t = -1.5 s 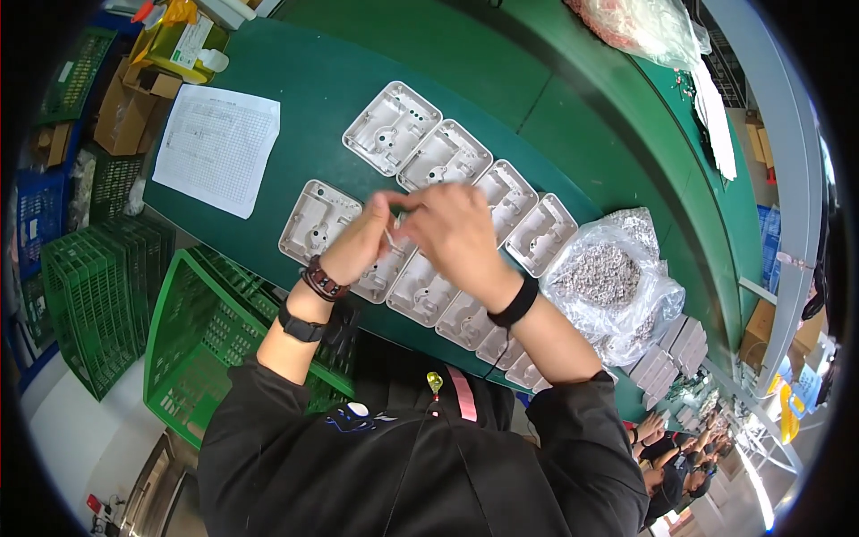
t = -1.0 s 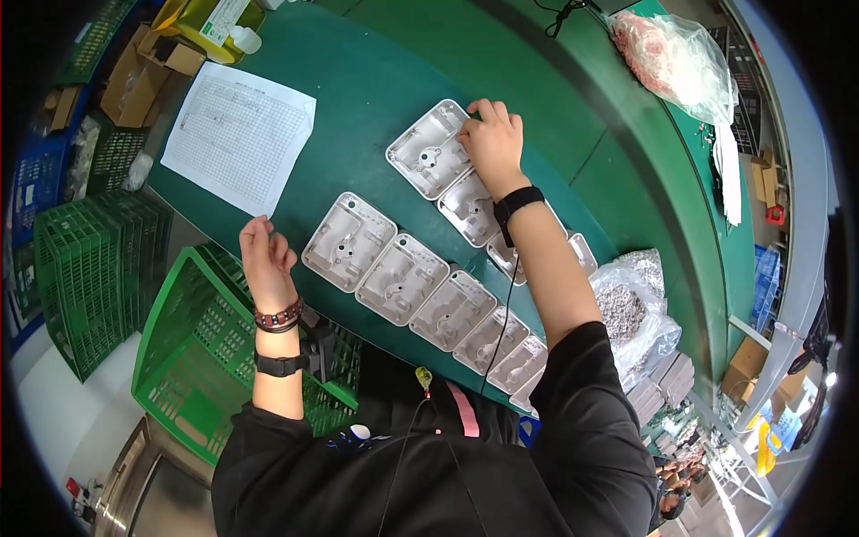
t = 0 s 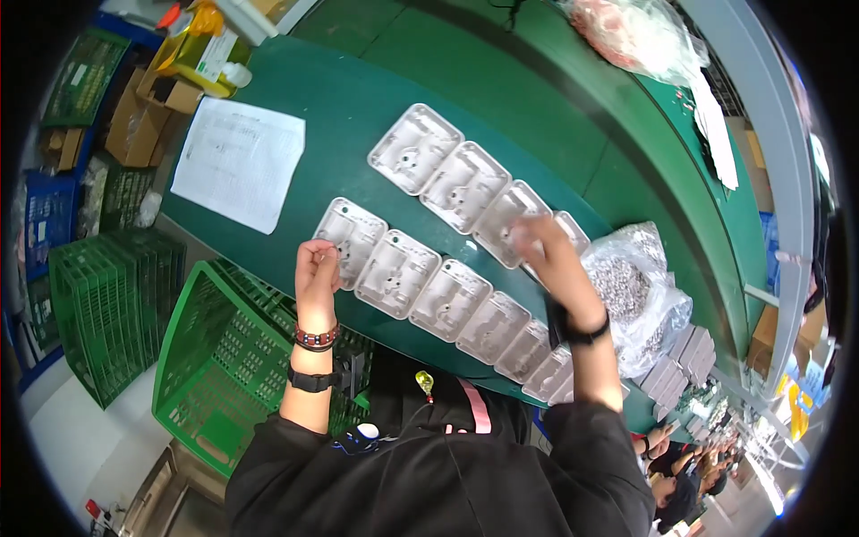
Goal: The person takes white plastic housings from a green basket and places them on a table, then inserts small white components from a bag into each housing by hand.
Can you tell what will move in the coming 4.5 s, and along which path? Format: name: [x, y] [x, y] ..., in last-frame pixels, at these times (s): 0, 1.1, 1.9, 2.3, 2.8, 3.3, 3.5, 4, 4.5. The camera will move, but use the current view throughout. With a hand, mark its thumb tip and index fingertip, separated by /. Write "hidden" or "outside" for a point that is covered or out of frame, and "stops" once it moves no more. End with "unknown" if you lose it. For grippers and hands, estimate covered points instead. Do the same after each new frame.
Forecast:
handful of small white components: hidden hidden [628, 438] [618, 431] [611, 428] [603, 425] [609, 422] hidden hidden
small white component: hidden hidden hidden hidden [636, 442] [610, 429] [615, 425] [620, 390] hidden
left hand: [327, 248]/[329, 246] [573, 410]/[575, 403] [638, 414]/[639, 425] [629, 410]/[633, 419] [632, 441]/[634, 435] [610, 432]/[606, 428] [618, 428]/[611, 428] [589, 395]/[585, 381] [588, 394]/[583, 381]
right hand: [520, 242]/[517, 228] [633, 313]/[637, 305] [636, 444]/[637, 439] [647, 454]/[646, 443] [640, 446]/[642, 425] [605, 432]/[615, 426] [611, 429]/[620, 428] [621, 396]/[625, 394] [611, 382]/[609, 379]

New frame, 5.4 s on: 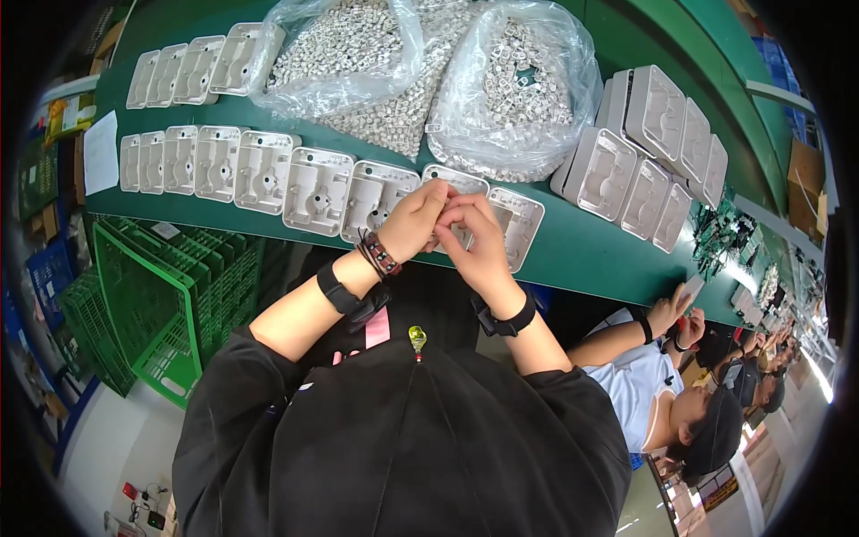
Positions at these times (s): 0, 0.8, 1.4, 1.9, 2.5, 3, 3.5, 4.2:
small white component: hidden [436, 203] [447, 175] hidden hidden hidden hidden hidden
left hand: [445, 186]/[458, 205] [422, 198]/[419, 208] [421, 216]/[408, 208] [418, 224]/[406, 216] [416, 227]/[407, 213] [416, 229]/[406, 214] [367, 194]/[398, 198] [371, 200]/[371, 224]
right hand: [435, 231]/[445, 223] [432, 210]/[436, 199] [461, 187]/[458, 183] [449, 184]/[445, 180] [468, 197]/[455, 188] [464, 192]/[456, 186] [369, 246]/[365, 228] [375, 218]/[381, 210]

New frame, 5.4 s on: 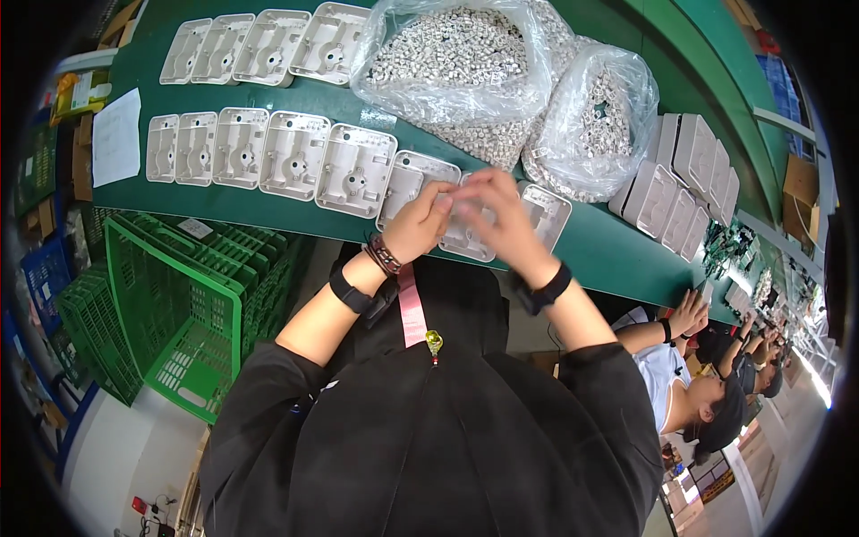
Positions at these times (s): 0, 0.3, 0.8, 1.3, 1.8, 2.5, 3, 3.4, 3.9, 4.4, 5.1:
handful of small white components: [424, 233] [413, 227] [379, 227] [371, 223] [350, 216] [316, 205] [311, 212] [306, 210] [299, 196] [292, 181] hidden
small white component: hidden hidden [416, 197] [410, 177] hidden hidden hidden hidden hidden hidden hidden
left hand: [451, 204]/[449, 195] [416, 174]/[448, 189] [409, 188]/[414, 197] [396, 179]/[402, 186] [393, 197]/[384, 178] [328, 152]/[366, 167] [336, 182]/[340, 196] [333, 171]/[334, 187] [341, 175]/[332, 155] [283, 135]/[315, 136] [299, 150]/[303, 162]
right hand: [466, 209]/[466, 198] [424, 221]/[431, 203] [417, 199]/[425, 179] [423, 187]/[423, 180] [429, 168]/[426, 167] [340, 199]/[338, 186] [331, 192]/[334, 169] [336, 183]/[334, 173] [364, 141]/[364, 138] [310, 173]/[303, 156] [310, 158]/[312, 152]

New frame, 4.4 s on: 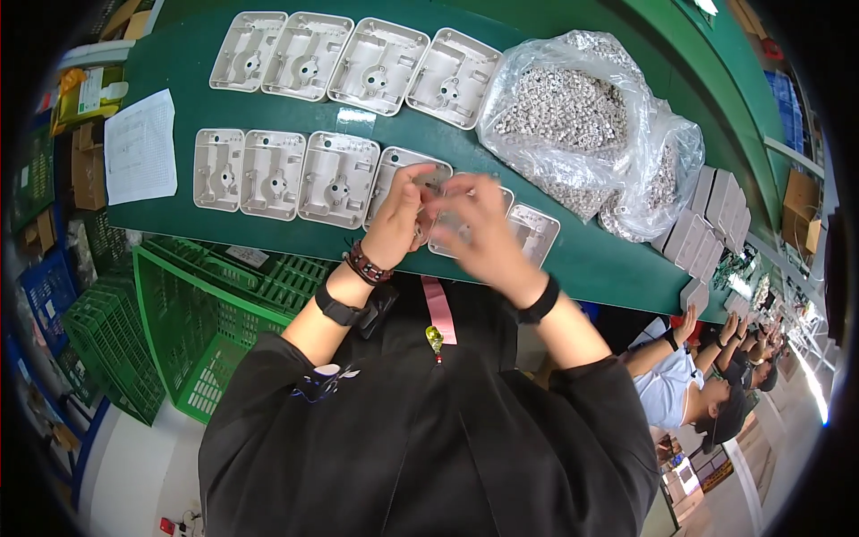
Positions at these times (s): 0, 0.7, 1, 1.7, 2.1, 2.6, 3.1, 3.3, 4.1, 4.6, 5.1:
left hand: [420, 183]/[434, 179] [429, 198]/[428, 209] [401, 195]/[395, 189] [383, 183]/[367, 174] [314, 157]/[380, 172] [359, 194]/[362, 198] [330, 169]/[340, 172] [324, 166]/[326, 164] [293, 159]/[306, 158] [271, 164]/[319, 154] [210, 155]/[204, 162]
right hand: [443, 225]/[439, 208] [436, 206]/[437, 199] [419, 198]/[416, 188] [423, 169]/[412, 164] [360, 215]/[350, 197] [363, 205]/[363, 190] [335, 173]/[341, 164] [333, 166]/[335, 157] [331, 173]/[322, 160] [313, 224]/[305, 201] [547, 242]/[563, 237]

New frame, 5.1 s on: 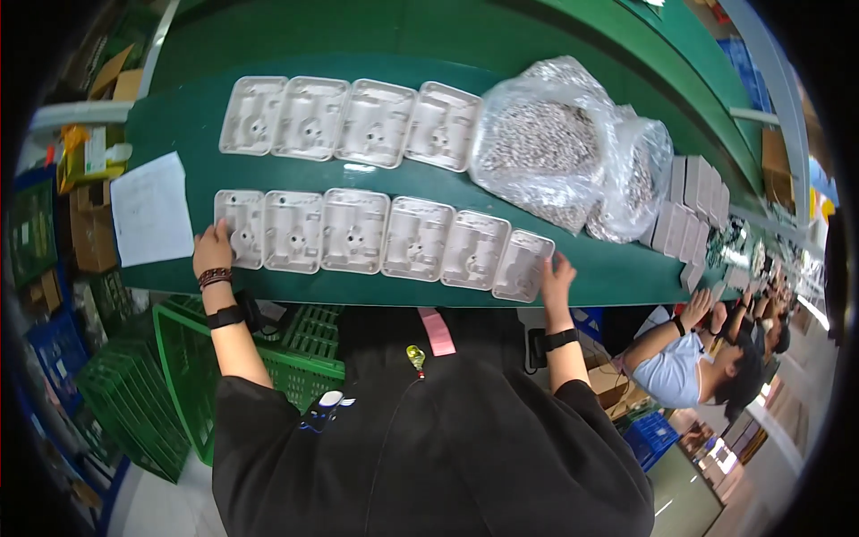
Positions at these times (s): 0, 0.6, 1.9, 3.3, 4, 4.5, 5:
white plastic housing: [240, 228] [383, 247] [526, 262] stops
white plastic housing: [293, 231] [414, 251] [569, 269] stops
white plastic housing: [354, 231] [477, 254] [603, 268] stops
white plastic housing: [416, 239] [529, 262] [629, 270] stops
white plastic housing: [474, 250] [582, 272] [649, 275] stops
white plastic housing: [522, 266] [613, 283] [665, 280] stops
left hand: [222, 219]/[215, 226] [335, 231]/[321, 243] [606, 266]/[593, 260] [526, 273]/[512, 262] [512, 264]/[505, 240] [515, 259]/[503, 241] [535, 262]/[527, 250]
right hand: [542, 259]/[556, 251] [593, 274]/[611, 270] [590, 313]/[597, 303] [564, 254]/[564, 251] [564, 246]/[560, 243] [578, 250]/[570, 246] [560, 255]/[564, 247]

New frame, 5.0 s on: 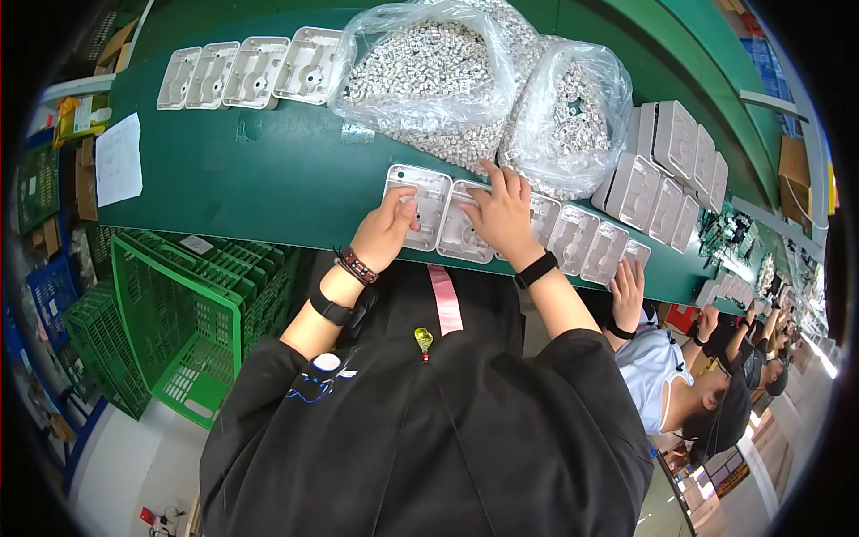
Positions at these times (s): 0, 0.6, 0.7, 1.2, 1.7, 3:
left hand: [409, 201]/[413, 191] [401, 198]/[412, 199] [407, 199]/[417, 198] [383, 181]/[421, 174] [406, 197]/[419, 213] [291, 140]/[280, 131]
right hand: [468, 205]/[475, 196] [468, 212]/[476, 198] [468, 211]/[475, 194] [402, 240]/[405, 220] [414, 210]/[421, 205] [400, 173]/[387, 167]

